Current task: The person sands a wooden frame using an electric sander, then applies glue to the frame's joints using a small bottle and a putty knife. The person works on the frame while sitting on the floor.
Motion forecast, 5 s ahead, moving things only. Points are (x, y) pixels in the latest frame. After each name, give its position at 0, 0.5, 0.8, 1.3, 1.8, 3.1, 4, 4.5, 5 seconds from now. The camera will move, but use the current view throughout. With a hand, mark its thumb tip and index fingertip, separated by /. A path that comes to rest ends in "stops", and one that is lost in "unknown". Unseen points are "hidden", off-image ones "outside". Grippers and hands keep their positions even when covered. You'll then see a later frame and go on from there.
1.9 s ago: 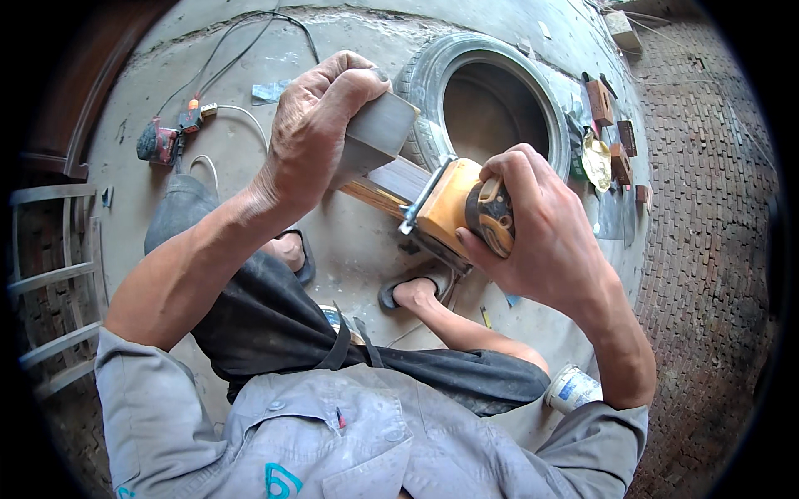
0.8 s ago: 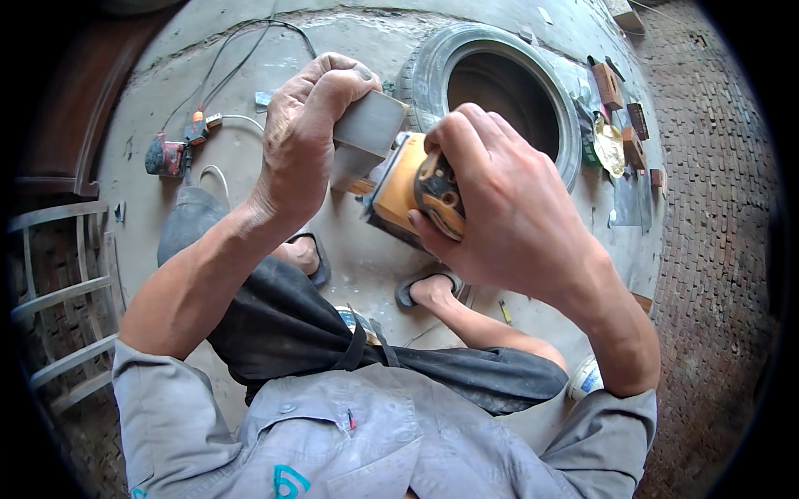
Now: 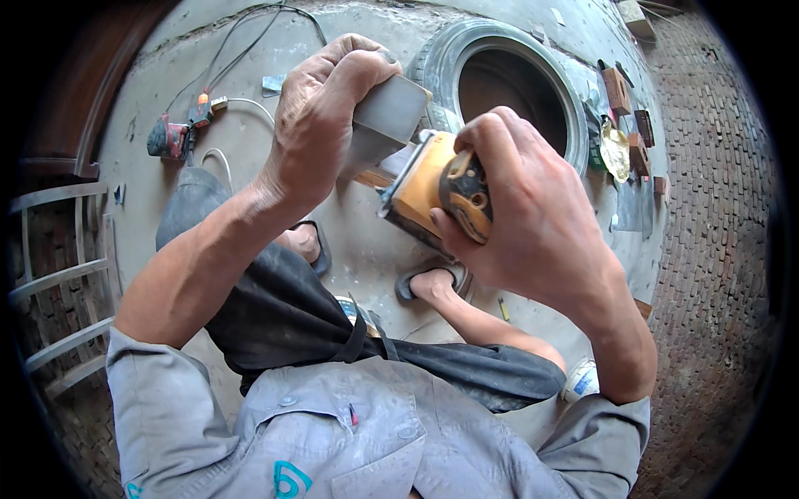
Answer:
wooden frame: (385, 162) (410, 173) (407, 173) (406, 161) (471, 193) (520, 228) (513, 220) (503, 207) (477, 194)
yellow electric sander: (437, 190) (472, 212) (470, 210) (446, 194) (530, 236) (571, 244) (560, 213) (544, 192) (517, 170)
left hand: (374, 65)/(392, 84) (370, 57)/(394, 78) (371, 60)/(395, 79) (373, 75)/(393, 81) (339, 57)/(365, 65) (376, 68)/(397, 83) (374, 64)/(393, 79) (384, 61)/(400, 75) (383, 60)/(400, 75)
right hand: (456, 209)/(474, 150) (487, 237)/(512, 182) (487, 234)/(509, 181) (462, 216)/(482, 162) (536, 254)/(567, 221) (585, 237)/(610, 222) (581, 202)/(602, 191) (569, 183)/(591, 170) (537, 156)/(569, 145)

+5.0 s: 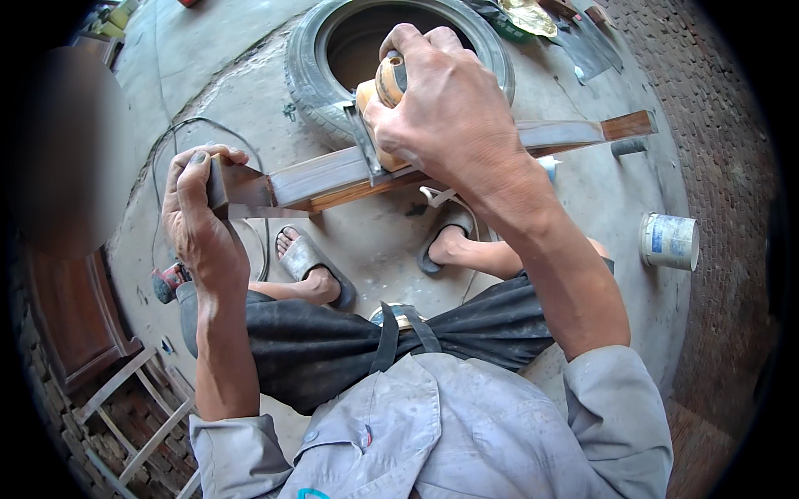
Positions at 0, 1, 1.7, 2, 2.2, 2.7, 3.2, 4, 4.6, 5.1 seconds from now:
wooden frame: (356, 171) (366, 166) (334, 174) (464, 139) (393, 161) (427, 154) (443, 147) (425, 149) (410, 125) (395, 165)
yellow electric sander: (381, 119) (391, 114) (343, 116) (315, 83) (440, 98) (487, 100) (555, 105) (532, 115) (594, 222) (524, 236)
left hand: (197, 159)/(222, 150) (202, 159)/(230, 149) (196, 160)/(222, 149) (187, 170)/(214, 161) (188, 168)/(213, 159) (185, 171)/(209, 161) (186, 171)/(209, 162) (182, 170)/(212, 164) (111, 163)/(129, 150) (99, 202)/(117, 187)
right hand: (384, 93)/(408, 55) (400, 81)/(421, 45) (347, 82)/(380, 50) (324, 104)/(352, 52) (424, 91)/(455, 50) (478, 81)/(500, 53) (548, 83)/(566, 62) (483, 95)/(516, 65) (565, 214)/(582, 198) (500, 244)/(520, 231)

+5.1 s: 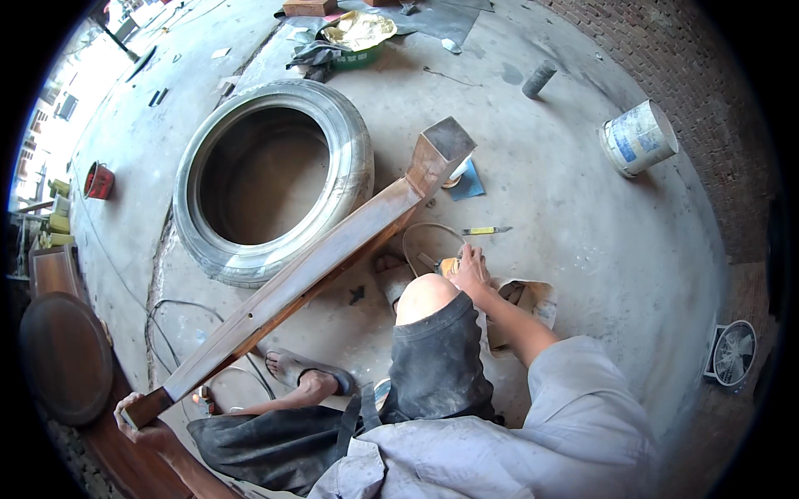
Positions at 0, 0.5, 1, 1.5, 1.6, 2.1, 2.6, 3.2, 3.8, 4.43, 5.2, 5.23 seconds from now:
wooden frame: (306, 274) (334, 283) (336, 303) (349, 303) (348, 304) (362, 301) (356, 347) (358, 363) (364, 367) (353, 361) (332, 304) (333, 304)
yellow electric sander: (452, 268) (447, 284) stops
small white glue bottle: (461, 168) (461, 168) (461, 168) (461, 168) (461, 168) (461, 168) (461, 168) (456, 166) (447, 189) stops
small cup of brown filler: (449, 181) (449, 181) (449, 181) (449, 181) (449, 181) (449, 181) (449, 181) (444, 173) (434, 200) stops
left hand: (122, 413)/(127, 400) (141, 435)/(140, 417) (150, 449)/(146, 430) (148, 464)/(155, 438) (147, 464)/(155, 438) (146, 467)/(154, 439) (150, 464)/(150, 432) (148, 456)/(152, 429) (144, 463)/(146, 437) (145, 459)/(145, 436) (156, 452)/(153, 428) (156, 450)/(154, 426)
right hand: (450, 275)/(463, 252) (467, 265)/(469, 248) (452, 245)/(429, 201) (458, 258)/(439, 212) (461, 260)/(439, 212) (477, 255)/(471, 237) (439, 200)/(435, 189) (450, 195)/(448, 188) (436, 205)/(436, 203) (436, 203)/(438, 201) (434, 195)/(431, 190) (435, 203)/(430, 198)

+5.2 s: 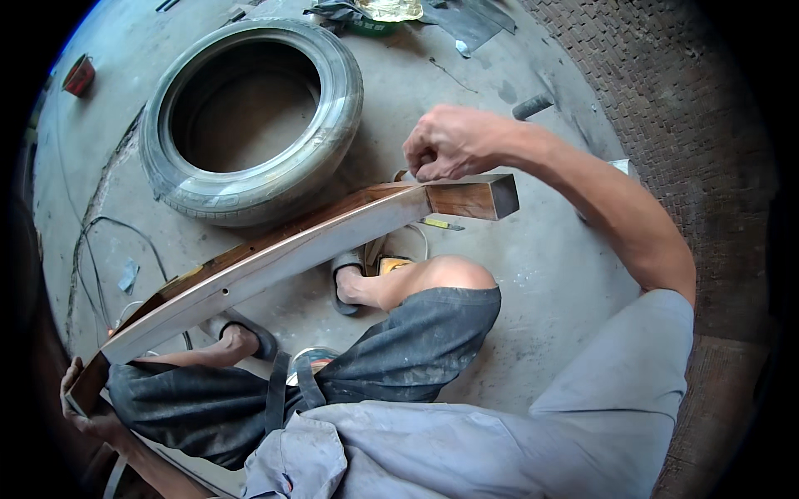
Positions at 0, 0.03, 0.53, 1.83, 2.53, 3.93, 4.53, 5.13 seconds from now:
right hand: (430, 169)/(425, 164) (427, 177)/(421, 172) (432, 185)/(425, 180) (428, 188)/(426, 177) (432, 181)/(434, 177) (422, 247)/(436, 179) (385, 271)/(400, 196) (405, 326)/(371, 306)

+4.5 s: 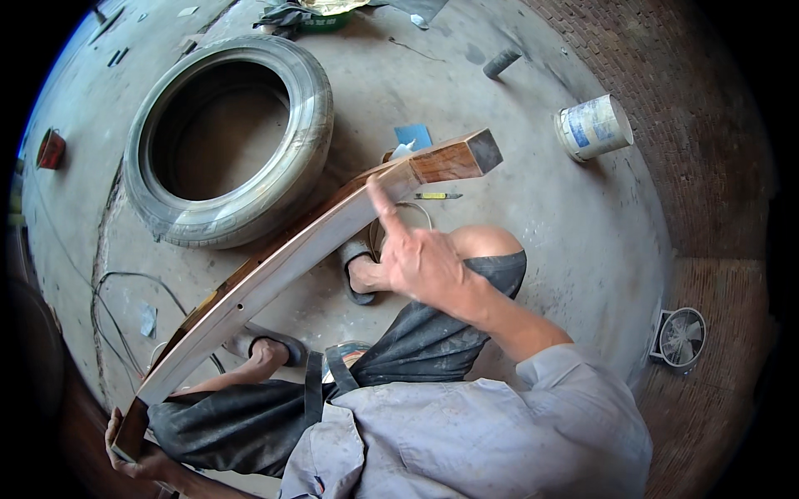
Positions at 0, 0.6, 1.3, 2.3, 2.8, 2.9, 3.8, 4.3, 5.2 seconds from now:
wooden frame: (281, 264) (278, 258) hidden (263, 249) (274, 258) (274, 259) (277, 256) (274, 256) (267, 257)
small white glue bottle: (402, 151) (402, 151) (395, 156) (450, 231) (432, 200) (432, 200) (426, 198) (424, 196) (417, 192)
right hand: (391, 250)/(387, 175) (418, 298)/(381, 285) (387, 162)/(401, 160) (437, 245)/(455, 217) (424, 205)/(435, 193) (423, 206)/(435, 195) (417, 201)/(430, 197) (414, 198)/(427, 199) (409, 191)/(418, 199)

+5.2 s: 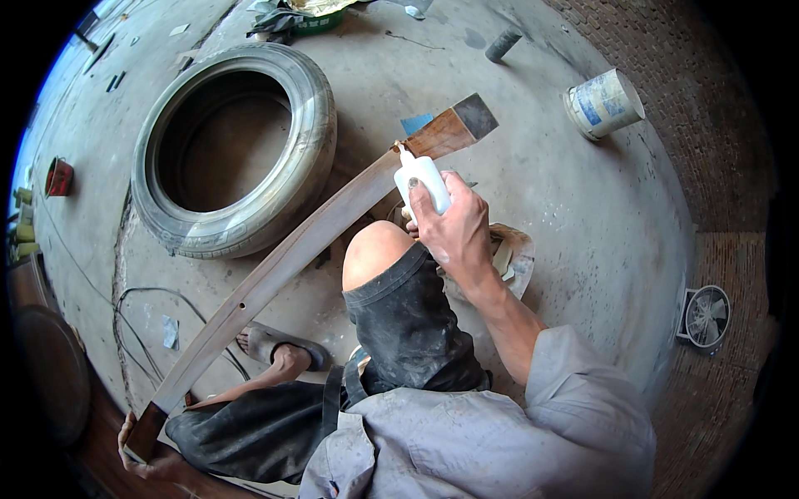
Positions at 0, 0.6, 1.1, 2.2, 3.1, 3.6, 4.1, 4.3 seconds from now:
wooden frame: (282, 262) (277, 254) (238, 245) (217, 179) (228, 172) (232, 161) (253, 133) (253, 133)
small white glue bottle: (421, 185) (422, 192) (452, 185) (411, 166) (434, 183) (377, 169) (314, 199) (316, 209)
left hand: (126, 454)/(120, 424) (124, 451)/(117, 417) (86, 394)/(91, 379) (49, 326)/(48, 304) (87, 218)/(99, 223) (96, 226)/(99, 219) (328, 206)/(325, 182) (328, 211)/(325, 194)
right hand: (413, 184)/(424, 192) (421, 192)/(423, 185) (451, 194)/(459, 176) (426, 178)/(429, 161) (436, 192)/(442, 175) (383, 177)/(381, 159) (326, 209)/(319, 188) (381, 182)/(377, 180)

